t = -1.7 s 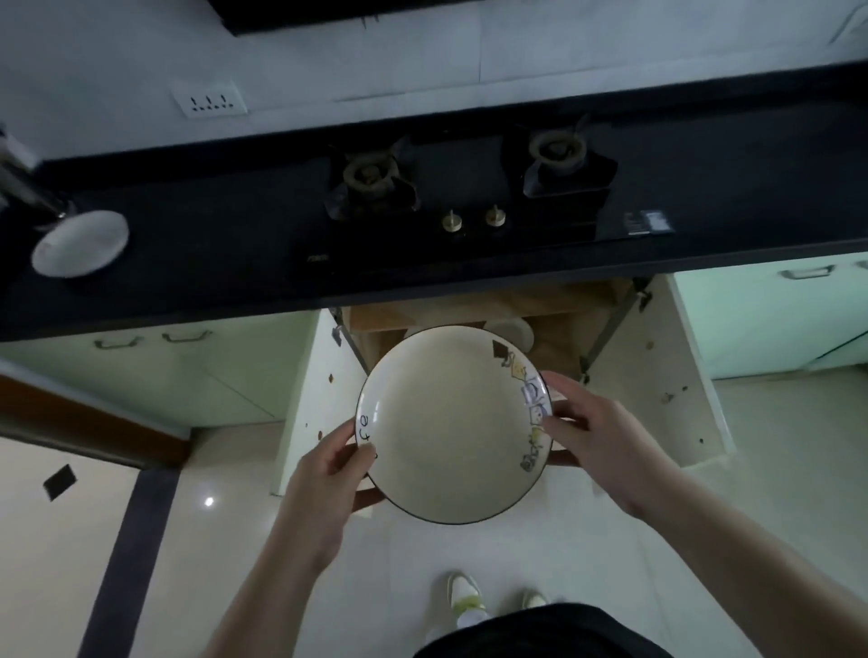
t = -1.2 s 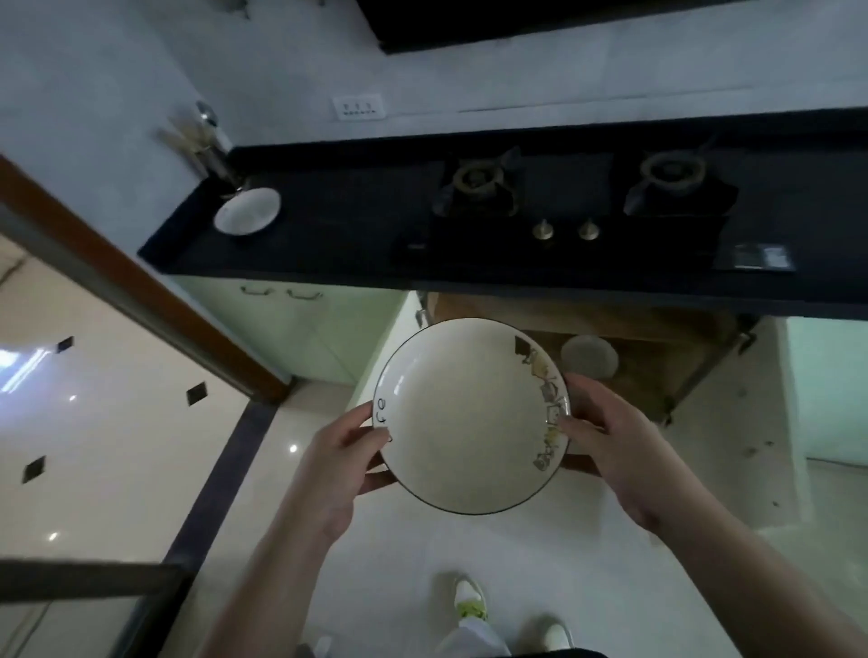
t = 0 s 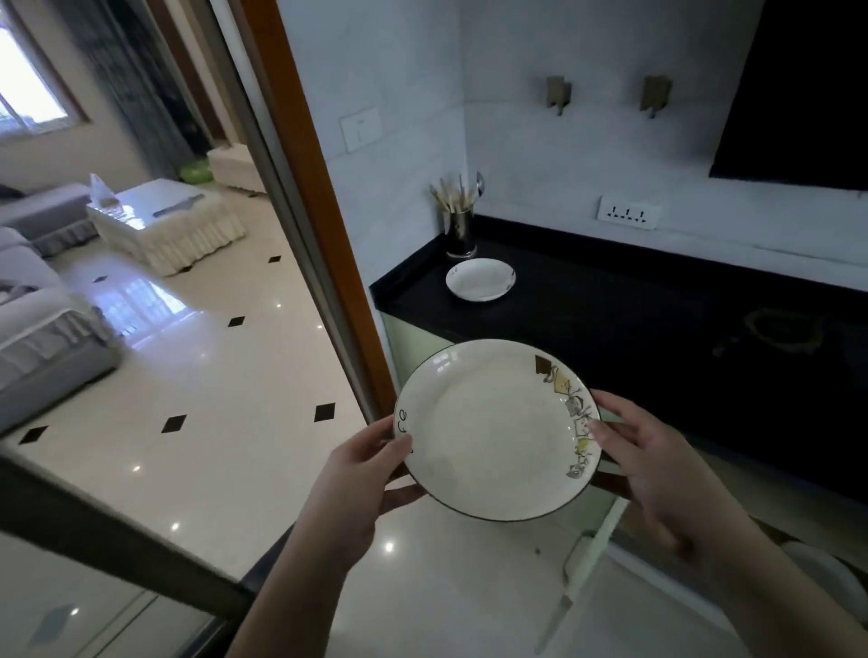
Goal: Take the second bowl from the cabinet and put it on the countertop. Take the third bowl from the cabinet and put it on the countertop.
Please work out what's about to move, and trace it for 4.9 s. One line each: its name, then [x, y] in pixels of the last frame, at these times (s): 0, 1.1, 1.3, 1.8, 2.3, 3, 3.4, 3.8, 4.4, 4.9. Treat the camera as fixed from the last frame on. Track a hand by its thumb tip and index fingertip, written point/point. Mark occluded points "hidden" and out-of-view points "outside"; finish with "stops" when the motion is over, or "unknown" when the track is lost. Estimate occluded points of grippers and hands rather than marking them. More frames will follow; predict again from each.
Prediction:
white bowl with cartoon rim: [498, 429] [450, 268] [464, 267] [547, 272] [573, 297] [575, 316] [582, 319] [582, 319] [581, 310] [581, 310]
left hand: [412, 439]/[421, 421] [399, 262]/[405, 252] [417, 260]/[425, 247] [505, 262]/[517, 253] [537, 286]/[544, 280] [541, 308]/[542, 306] [547, 311]/[544, 308] [548, 308]/[546, 304] [533, 300]/[540, 281] [518, 302]/[526, 284]
right hand: [586, 421]/[576, 391] [506, 274]/[509, 260] [518, 276]/[523, 262] [595, 290]/[598, 276] [612, 310]/[621, 304] [607, 325]/[619, 315] [615, 330]/[625, 316] [616, 326]/[630, 325] [593, 315]/[605, 303] [560, 304]/[573, 306]

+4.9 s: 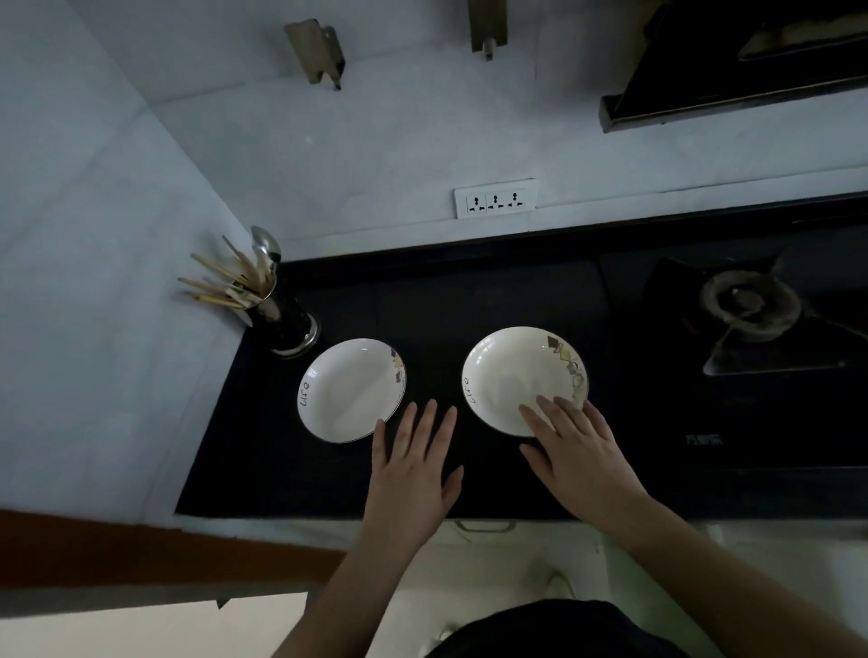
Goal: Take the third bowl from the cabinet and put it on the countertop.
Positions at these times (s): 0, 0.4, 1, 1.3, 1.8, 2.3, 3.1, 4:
left hand: [457, 467]/[444, 416] [387, 521]/[389, 465] outside/[552, 613] outside outside unknown
right hand: [527, 446]/[532, 416] [450, 525]/[480, 479] outside outside unknown

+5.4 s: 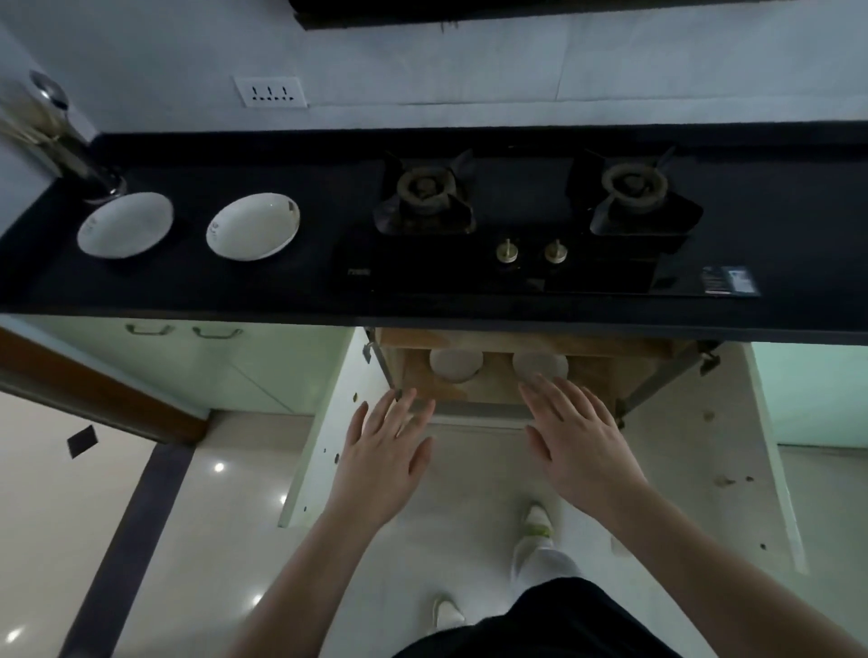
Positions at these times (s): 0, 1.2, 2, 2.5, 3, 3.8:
white bowl with cartoon rim: [456, 361] [456, 361] [456, 361] [456, 361] [458, 368] [460, 381]
left hand: [429, 439]/[426, 409] [451, 406]/[444, 393] [444, 390]/[441, 380] unknown
right hand: [527, 426]/[525, 383] [486, 389]/[480, 372] [479, 380]/[478, 369] unknown

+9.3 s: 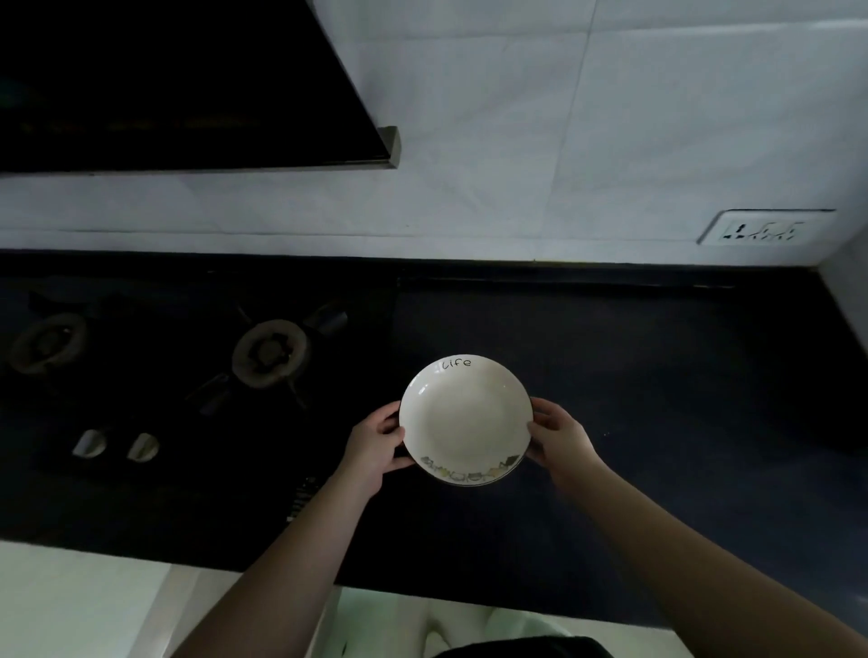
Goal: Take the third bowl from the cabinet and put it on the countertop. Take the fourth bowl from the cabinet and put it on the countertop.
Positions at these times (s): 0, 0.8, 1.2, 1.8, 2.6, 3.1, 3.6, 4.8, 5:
white bowl with cartoon rim: [465, 419] [457, 411] [445, 416] [436, 416] stops
left hand: [403, 429]/[400, 401] [398, 416]/[392, 392] [385, 424]/[374, 402] [381, 477]/[359, 433] outside outside outside outside outside
right hand: [526, 425]/[525, 403] [516, 415]/[515, 394] [505, 411]/[503, 395] [487, 443]/[483, 407] outside/[324, 604] outside outside outside outside

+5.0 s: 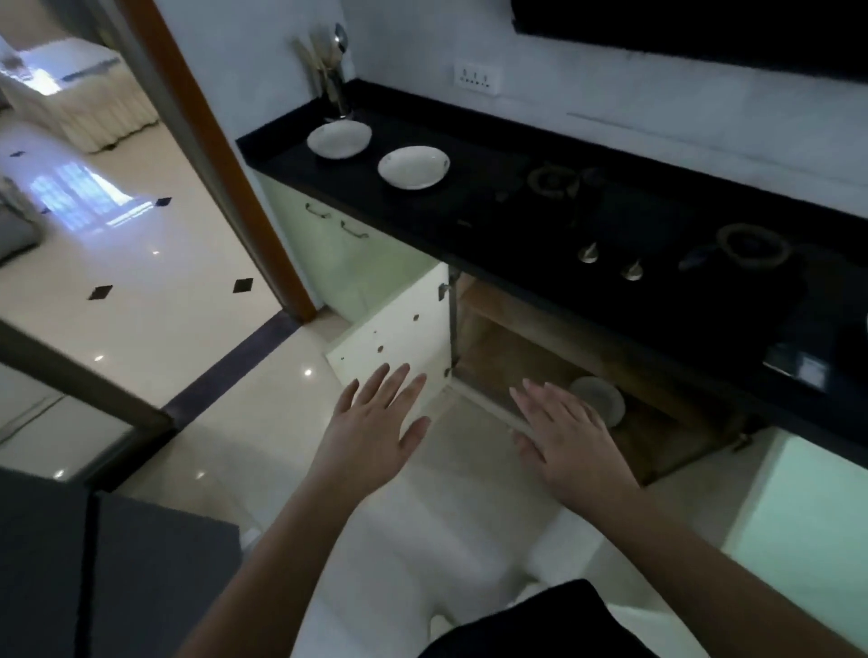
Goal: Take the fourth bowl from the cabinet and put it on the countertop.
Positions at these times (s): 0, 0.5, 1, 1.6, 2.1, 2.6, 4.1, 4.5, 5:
white bowl with cartoon rim: [597, 402] [597, 402] [597, 402] [597, 402] [597, 402] [597, 402] [587, 404] [578, 410] [551, 411]
left hand: [427, 414]/[421, 370] [519, 361]/[531, 334] [488, 344]/[507, 321] [543, 353]/[553, 339] [556, 398]/[563, 384] [554, 408]/[562, 400] [562, 373]/[569, 386] [557, 375]/[562, 394] [530, 381]/[535, 394]
right hand: [515, 428]/[515, 386] [592, 403]/[605, 372] [551, 370]/[575, 350] [570, 372]/[592, 358] [589, 410]/[608, 400] [599, 421]/[610, 410] [621, 420]/[614, 416] [609, 418]/[603, 416] [580, 421]/[573, 417]

